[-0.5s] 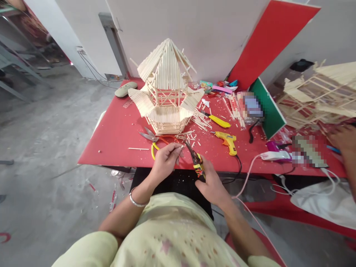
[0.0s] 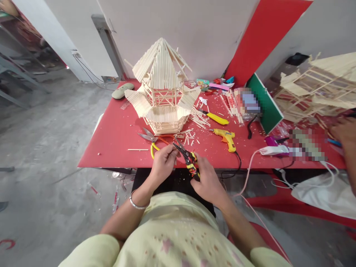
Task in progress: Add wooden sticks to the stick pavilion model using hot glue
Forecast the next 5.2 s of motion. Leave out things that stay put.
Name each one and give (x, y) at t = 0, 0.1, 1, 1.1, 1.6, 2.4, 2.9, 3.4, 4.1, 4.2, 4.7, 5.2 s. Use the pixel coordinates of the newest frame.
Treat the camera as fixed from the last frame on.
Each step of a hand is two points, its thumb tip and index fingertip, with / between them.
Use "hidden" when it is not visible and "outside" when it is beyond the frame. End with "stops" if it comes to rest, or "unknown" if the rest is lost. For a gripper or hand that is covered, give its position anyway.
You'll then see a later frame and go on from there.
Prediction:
black and yellow cutting pliers: (190, 162) (190, 162) (193, 163) (198, 163) (188, 165) (187, 169) (203, 150) (204, 146) stops
scissors with yellow and red handles: (154, 141) (154, 141) (154, 141) (154, 141) (154, 141) (154, 141) (154, 141) (153, 141) (169, 157) (170, 157) (177, 162) (178, 164)
short wooden stick: (176, 150) (176, 150) (178, 154) (177, 153) (172, 155) (170, 161) (161, 153) (148, 152) (148, 150) (150, 150) (159, 153) (158, 154)
left hand: (177, 151)/(179, 157) (176, 151)/(178, 157) (178, 155)/(181, 161) (177, 154)/(181, 160) (173, 155)/(176, 162) (171, 162)/(171, 171) (161, 155)/(165, 155) (149, 151)/(153, 151) (148, 150)/(152, 150) (151, 151)/(154, 150) (161, 154)/(163, 159) (161, 154)/(164, 158)
right hand: (195, 177)/(194, 153) (195, 177)/(195, 154) (197, 178)/(194, 163) (198, 177)/(197, 158) (193, 181)/(190, 160) (191, 184)/(187, 165) (202, 165)/(207, 152) (160, 153)/(160, 138) (165, 165)/(169, 145) (166, 166)/(170, 145) (170, 173)/(173, 156) (174, 174)/(176, 156)

